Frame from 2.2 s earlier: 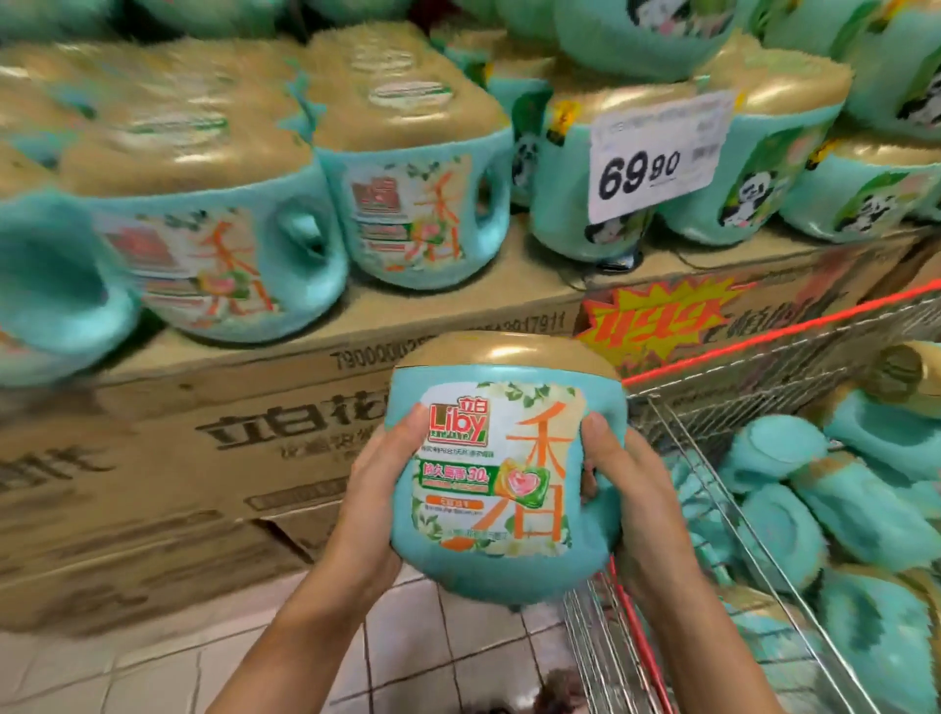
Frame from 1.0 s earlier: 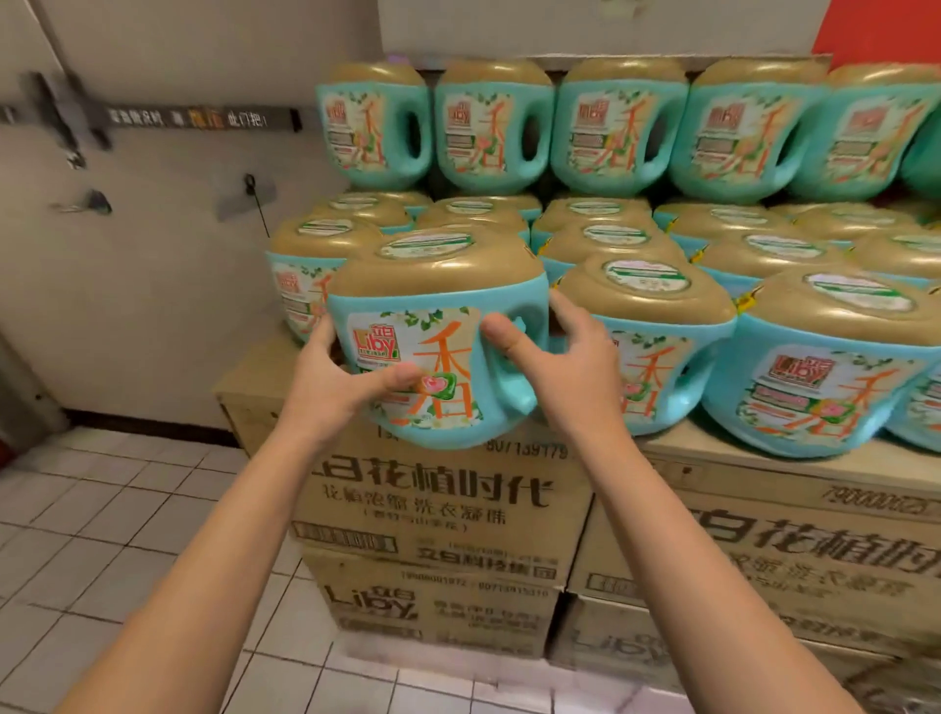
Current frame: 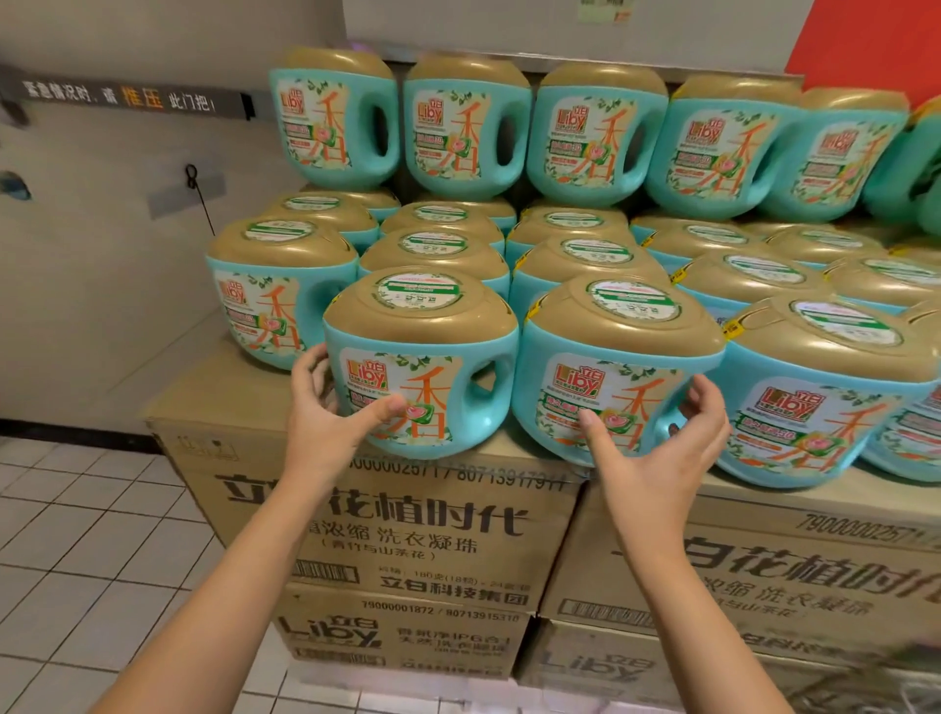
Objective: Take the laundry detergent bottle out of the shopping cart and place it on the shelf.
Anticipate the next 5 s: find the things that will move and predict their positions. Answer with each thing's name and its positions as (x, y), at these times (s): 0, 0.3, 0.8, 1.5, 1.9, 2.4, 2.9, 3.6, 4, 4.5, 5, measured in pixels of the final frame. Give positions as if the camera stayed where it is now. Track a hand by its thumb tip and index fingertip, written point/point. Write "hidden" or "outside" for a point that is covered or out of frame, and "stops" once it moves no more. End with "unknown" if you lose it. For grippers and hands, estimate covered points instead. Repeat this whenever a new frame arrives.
left hand: (408, 403)/(338, 339) (409, 397)/(339, 340) (435, 468)/(424, 450) (868, 709)/(897, 708) outside outside outside outside outside outside outside
right hand: (586, 414)/(686, 378) (589, 412)/(698, 372) (673, 504)/(684, 490) outside outside outside outside outside outside outside outside

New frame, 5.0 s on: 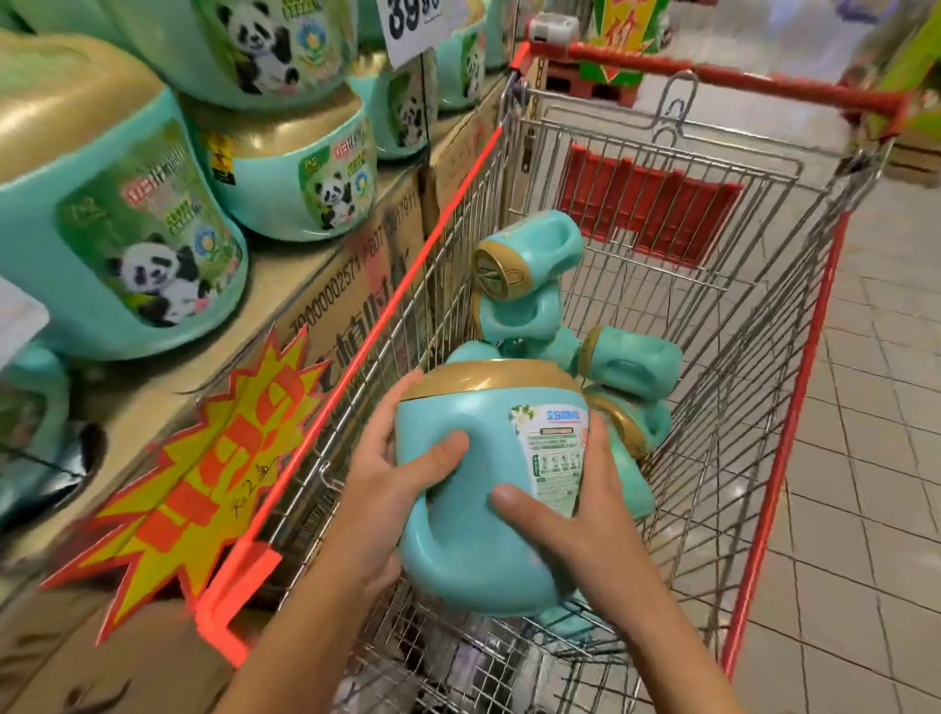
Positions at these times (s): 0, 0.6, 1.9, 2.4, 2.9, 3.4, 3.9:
teal detergent bottle with gold lid: (493, 483) (564, 593) hidden hidden hidden hidden hidden
left hand: (476, 450)/(430, 372) (563, 677)/(466, 493) unknown
right hand: (489, 511)/(551, 405) (624, 622)/(528, 519) unknown

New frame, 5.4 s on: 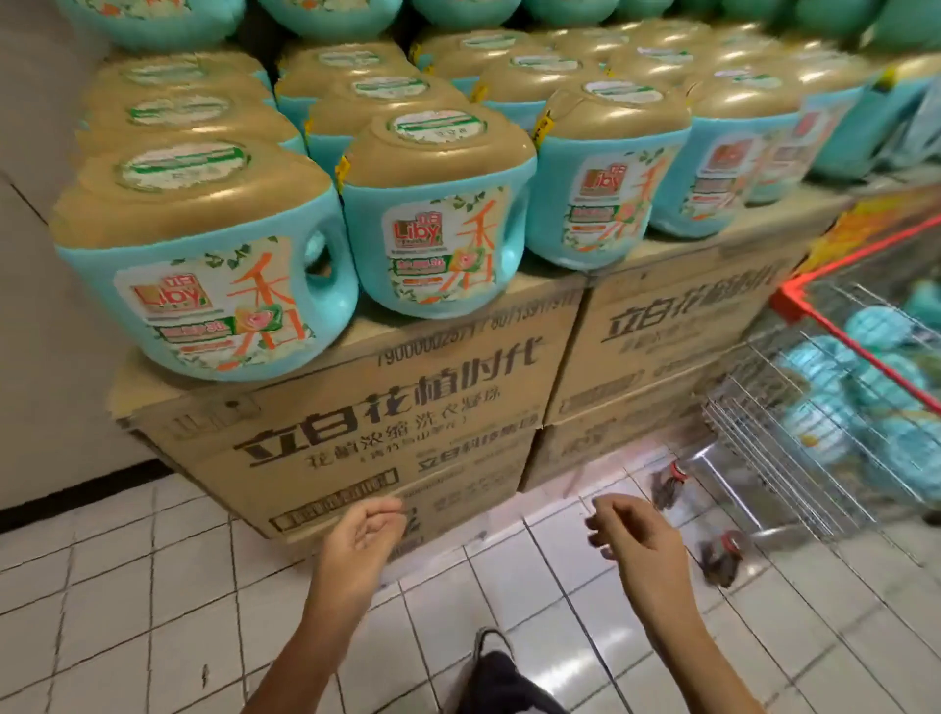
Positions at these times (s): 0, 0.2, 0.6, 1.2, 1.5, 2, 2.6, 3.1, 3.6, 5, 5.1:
left hand: (409, 523)/(414, 514) (519, 596)/(516, 587) (734, 609)/(744, 607) outside outside outside outside outside outside outside outside
right hand: (605, 519)/(597, 525) (715, 667)/(704, 673) outside outside outside outside outside outside outside outside outside

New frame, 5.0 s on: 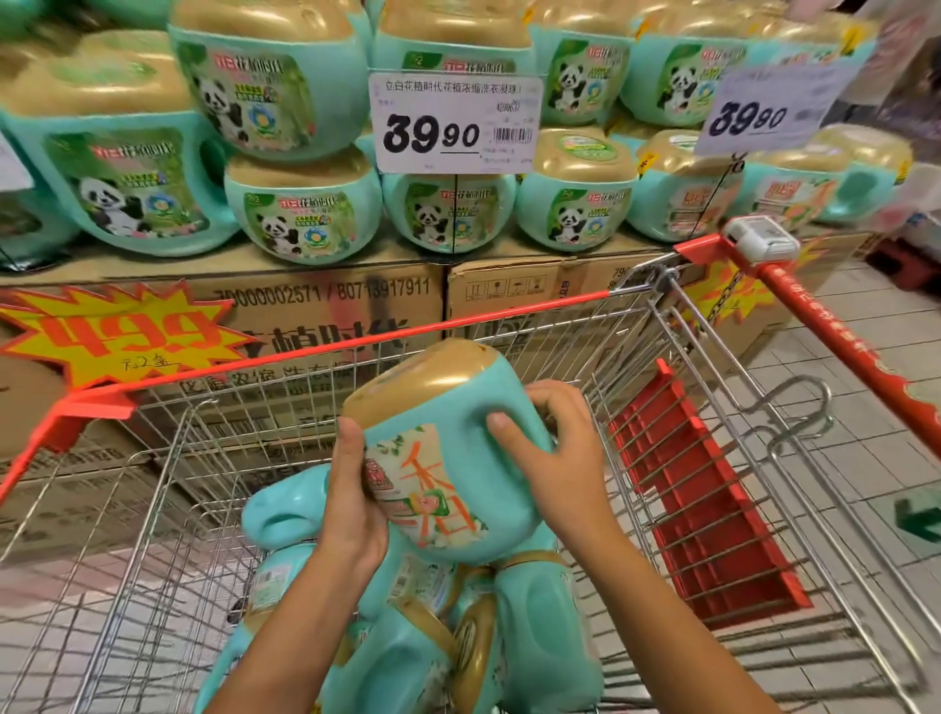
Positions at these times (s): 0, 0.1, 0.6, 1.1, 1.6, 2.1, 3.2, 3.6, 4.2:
teal detergent bottle with gold lid: (445, 452) (446, 463) (398, 505) outside outside outside outside outside outside
left hand: (364, 418)/(391, 407) (378, 416)/(389, 409) (316, 492)/(320, 456) outside unknown
right hand: (489, 419)/(507, 415) (489, 423)/(505, 422) (452, 447)/(456, 457) (13, 598)/(14, 653) outside outside outside outside outside

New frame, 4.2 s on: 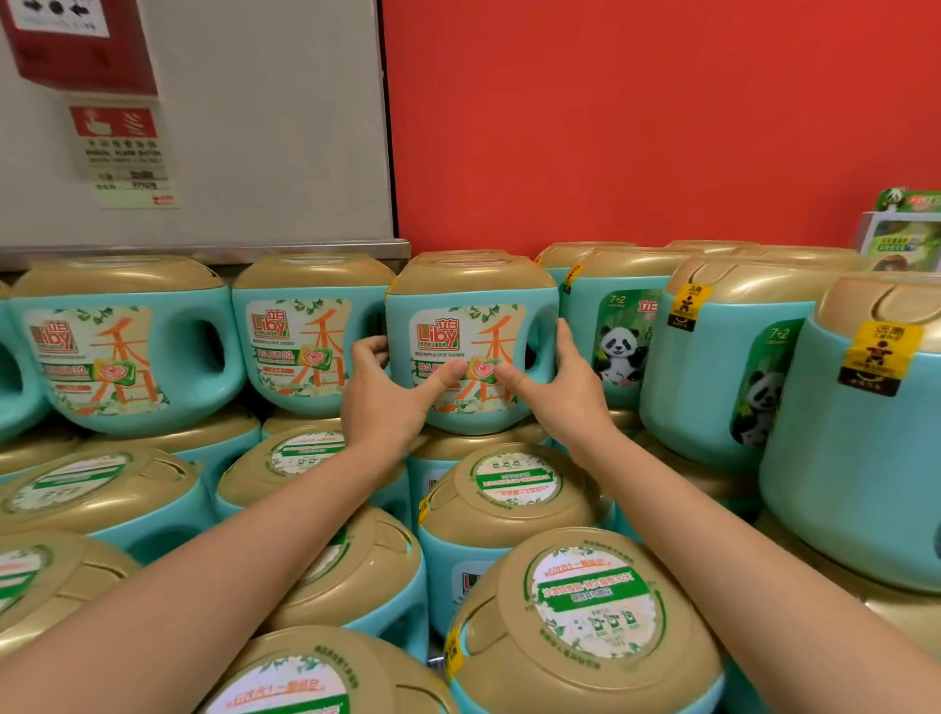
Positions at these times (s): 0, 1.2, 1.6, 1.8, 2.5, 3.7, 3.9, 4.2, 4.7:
left hand: (466, 361)/(392, 339) outside outside outside outside outside outside outside unknown

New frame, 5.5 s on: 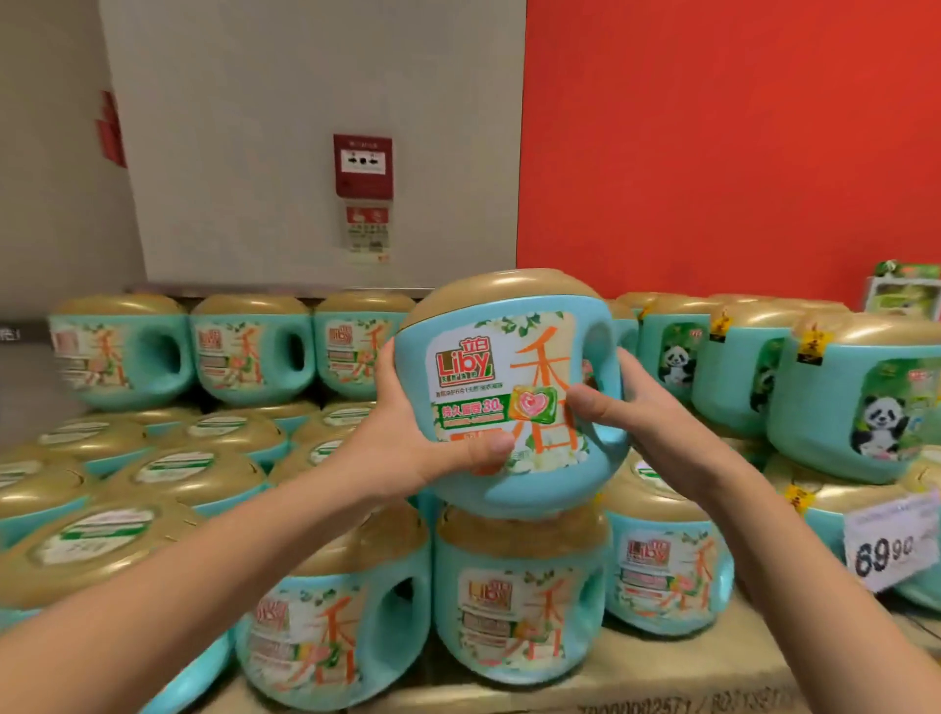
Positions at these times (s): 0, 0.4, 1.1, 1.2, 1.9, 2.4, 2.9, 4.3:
teal detergent bottle with gold lid: (623, 336) (623, 336) (623, 336) (623, 336) (584, 352) (585, 353) (581, 352) hidden
teal detergent bottle with gold lid: (512, 393) (485, 354) (474, 359) (474, 360) (480, 358) (480, 358) (483, 356) hidden
left hand: (509, 448)/(409, 325) (480, 388)/(418, 308) (469, 390)/(420, 326) (470, 391)/(419, 327) (480, 388)/(422, 344) (477, 389)/(427, 344) (465, 354)/(437, 322) outside
right hand: (563, 403)/(556, 348) (511, 366)/(522, 343) (519, 347)/(542, 336) (556, 325)/(585, 315) (573, 372)/(603, 355) (576, 369)/(611, 358) (610, 375)/(623, 360) outside

